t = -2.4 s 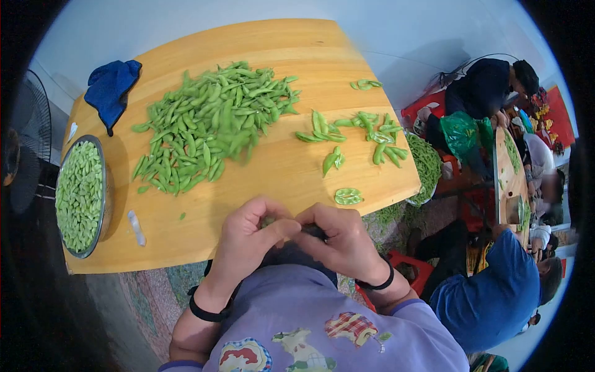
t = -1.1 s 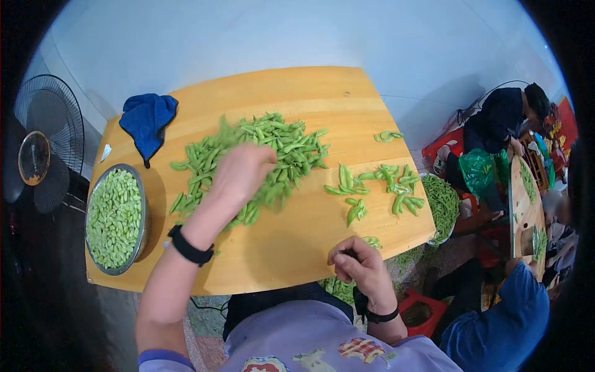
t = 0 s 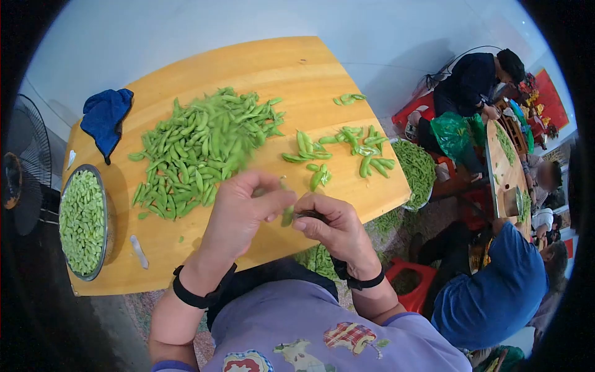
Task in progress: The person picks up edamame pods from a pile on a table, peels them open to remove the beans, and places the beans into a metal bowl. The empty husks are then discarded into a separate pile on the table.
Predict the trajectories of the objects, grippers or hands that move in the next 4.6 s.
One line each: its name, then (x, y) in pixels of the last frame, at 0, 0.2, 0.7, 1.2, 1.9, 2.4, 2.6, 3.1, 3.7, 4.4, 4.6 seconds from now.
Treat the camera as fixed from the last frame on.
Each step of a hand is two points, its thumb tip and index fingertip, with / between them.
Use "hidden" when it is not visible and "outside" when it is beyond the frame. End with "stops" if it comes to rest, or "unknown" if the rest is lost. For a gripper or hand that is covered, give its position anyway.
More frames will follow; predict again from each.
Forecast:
small black peeling tool: (311, 216) (315, 217) (314, 227) (314, 230) (310, 224) (307, 223) (312, 214) (307, 209) (304, 212) (301, 216) (301, 217)
green edamame pod: (287, 214) (292, 216) (289, 226) (289, 208) (289, 210) (283, 216) (283, 218) (288, 238) (291, 235) (277, 205) (281, 206)
handful of shelled beans: hidden (264, 195) (267, 205) (266, 216) (262, 213) (263, 220) (264, 222) hidden hidden hidden hidden
left hand: (290, 195)/(282, 192) (297, 200)/(288, 196) (295, 211)/(292, 209) (291, 213)/(287, 214) (285, 210)/(283, 202) (278, 212)/(277, 206) (279, 216)/(275, 206) (286, 226)/(286, 221) (285, 232)/(282, 221) (270, 222)/(270, 228) (274, 223)/(272, 231)
right hand: (296, 223)/(293, 216) (298, 226)/(299, 218) (296, 235)/(299, 227) (293, 234)/(295, 227) (292, 225)/(295, 221) (290, 231)/(292, 222) (297, 217)/(303, 206) (297, 216)/(295, 217) (295, 216)/(292, 219) (291, 223)/(286, 217) (290, 222)/(287, 217)

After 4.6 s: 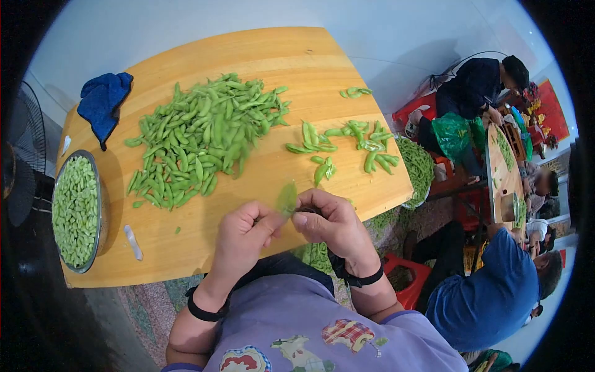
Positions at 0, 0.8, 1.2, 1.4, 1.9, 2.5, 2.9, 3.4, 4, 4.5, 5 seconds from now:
small black peeling tool: (308, 211) (313, 213) (312, 223) (313, 219) (334, 194) (294, 206) (291, 213) (293, 223) (296, 225) (302, 223) (305, 219)
green edamame pod: (287, 199) (291, 201) (291, 208) (294, 203) (303, 172) stops
green edamame pod: hidden hidden hidden hidden hidden (260, 181) (272, 200) (274, 210) (280, 216) (273, 205) (275, 218)
handful of shelled beans: hidden hidden hidden hidden hidden (239, 200) hidden hidden hidden (253, 213) (258, 222)
left hand: (279, 217)/(276, 224) (287, 217)/(280, 223) (281, 219)/(287, 231) (276, 218)/(283, 221) (206, 137)/(198, 142) (250, 177)/(250, 174) (265, 187)/(270, 191) (269, 193)/(264, 195) (276, 199)/(270, 202) (282, 214)/(277, 213) (274, 225)/(279, 218)
right hand: (296, 216)/(293, 211) (295, 217)/(299, 215) (295, 227)/(300, 221) (300, 222)/(304, 213) (318, 195)/(324, 172) (277, 214)/(281, 188) (278, 217)/(284, 196) (287, 227)/(288, 209) (286, 231)/(289, 219) (282, 229)/(279, 223) (292, 225)/(289, 227)

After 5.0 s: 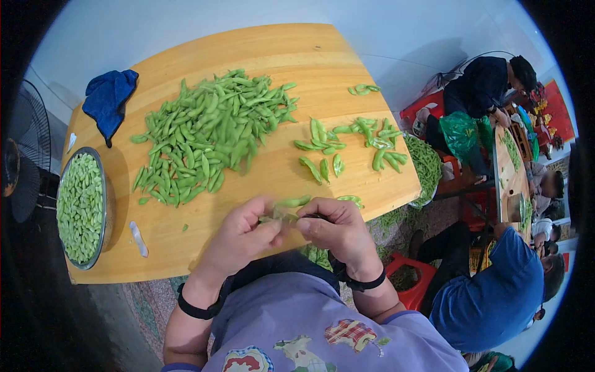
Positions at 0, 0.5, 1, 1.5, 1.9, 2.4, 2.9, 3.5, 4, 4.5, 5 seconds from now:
small black peeling tool: (313, 218) (318, 219) (313, 212) (304, 228) (306, 234) (303, 226) (313, 216) (308, 218) (303, 220) (308, 218) (352, 191)
green edamame pod: (283, 216) (285, 225) (270, 220) (278, 228) (281, 236) (281, 233) (286, 211) (281, 207) (283, 194) (288, 200) (361, 143)
handful of shelled beans: (265, 219) (259, 219) (253, 217) (246, 216) hidden hidden hidden (266, 224) (266, 225) (267, 227) (265, 215)
left hand: (281, 223)/(286, 215) (260, 201)/(268, 195) (259, 201)/(264, 202) (277, 212)/(274, 215) (282, 223)/(277, 227) (274, 214)/(273, 219) (279, 208)/(284, 213) (267, 204)/(280, 202) (274, 205)/(284, 196) (270, 209)/(278, 203) (220, 152)/(221, 143)
right hand: (299, 223)/(297, 226) (308, 225)/(303, 228) (302, 219)/(291, 213) (290, 240)/(286, 230) (290, 245)/(287, 236) (287, 241)/(282, 240) (297, 226)/(296, 228) (288, 231)/(285, 220) (293, 217)/(293, 208) (295, 219)/(298, 210) (337, 189)/(343, 171)

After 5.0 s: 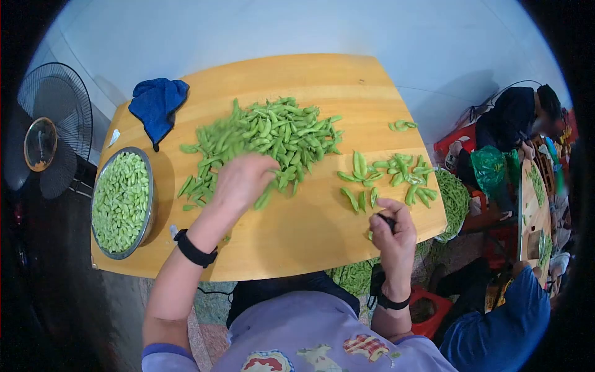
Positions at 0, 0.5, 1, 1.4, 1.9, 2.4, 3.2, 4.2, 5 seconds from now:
small black peeling tool: (386, 222) (351, 224) (349, 234) (356, 242) (357, 249) (362, 248) (358, 245) hidden (354, 241)
green edamame pod: hidden (293, 186) (326, 234) (332, 244) (333, 248) (336, 251) (331, 228) (340, 255) (326, 247)
handful of shelled beans: (308, 236) (309, 224) (310, 210) (317, 218) (319, 223) (315, 226) (310, 230) (322, 254) hidden
left hand: (272, 175)/(273, 167) (293, 176)/(289, 175) (333, 222)/(331, 211) (341, 232)/(339, 228) (343, 237)/(339, 233) (342, 241)/(340, 237) (331, 232)/(329, 225) (339, 253)/(347, 240) (332, 251)/(334, 239)
right hand: (373, 220)/(380, 205) (338, 227)/(336, 219) (339, 242)/(336, 233) (343, 249)/(345, 242) (343, 254)/(346, 247) (349, 259)/(344, 261) (345, 248)/(344, 235) (359, 234)/(351, 241) (340, 243)/(337, 242)

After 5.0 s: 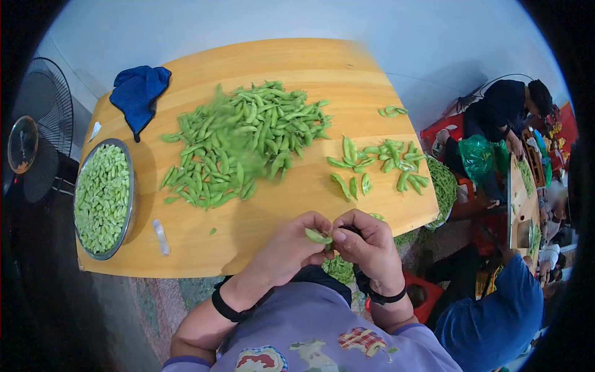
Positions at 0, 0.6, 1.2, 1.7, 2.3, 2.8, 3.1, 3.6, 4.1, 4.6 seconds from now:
small black peeling tool: (350, 231) hidden hidden (389, 191) (396, 197) (374, 216) (378, 225) (359, 224) (353, 232) (353, 239)
green edamame pod: (318, 236) (354, 206) (352, 198) (361, 187) stops
green edamame pod: hidden hidden hidden hidden hidden hidden (252, 110) (288, 158) (337, 226) (337, 232)
handful of shelled beans: hidden hidden (272, 222) (76, 176) hidden hidden hidden hidden hidden hidden
left hand: (326, 241)/(327, 228) (228, 202)/(234, 198) (292, 223)/(295, 220) (84, 180)/(84, 174) (76, 179)/(80, 156) (231, 136)/(229, 128) (246, 131)/(246, 126) (329, 196)/(324, 197) (348, 204)/(334, 204) (351, 213)/(341, 209)
right hand: (336, 233)/(332, 231) (362, 198)/(358, 201) (364, 191)/(358, 195) (381, 189)/(384, 165) (387, 194)/(386, 179) (367, 213)/(366, 214) (368, 223)/(368, 223) (344, 232)/(343, 221) (338, 241)/(345, 224) (340, 246)/(345, 232)

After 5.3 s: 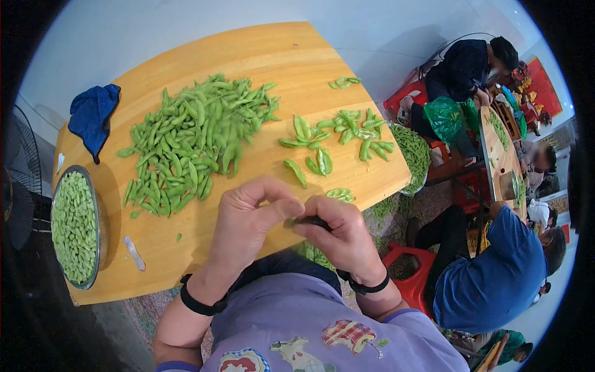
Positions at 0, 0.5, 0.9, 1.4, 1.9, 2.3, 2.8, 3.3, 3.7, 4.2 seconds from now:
small black peeling tool: (312, 222) (320, 222) (317, 213) (301, 208) (298, 222) (297, 222) (290, 197) (281, 197) (281, 197) (295, 189)
green edamame pod: (289, 223) (290, 208) (288, 218) (275, 207) (269, 211) (269, 224) (266, 195) (259, 189) (263, 191) (274, 174)
left hand: (303, 207)/(292, 204) (298, 215)/(288, 212) (291, 220)/(280, 220) (270, 209)/(271, 194) (262, 212)/(263, 195) (263, 214)/(262, 205) (244, 187)/(247, 181) (260, 204)/(260, 199) (263, 211)/(265, 209) (255, 192)/(258, 192)
right hand: (297, 230)/(302, 220) (300, 229)/(299, 221) (302, 224)/(299, 221) (290, 214)/(288, 213) (281, 224)/(285, 216) (281, 231)/(282, 223) (278, 205)/(276, 201) (266, 201)/(265, 192) (268, 198)/(270, 196) (280, 187)/(280, 187)

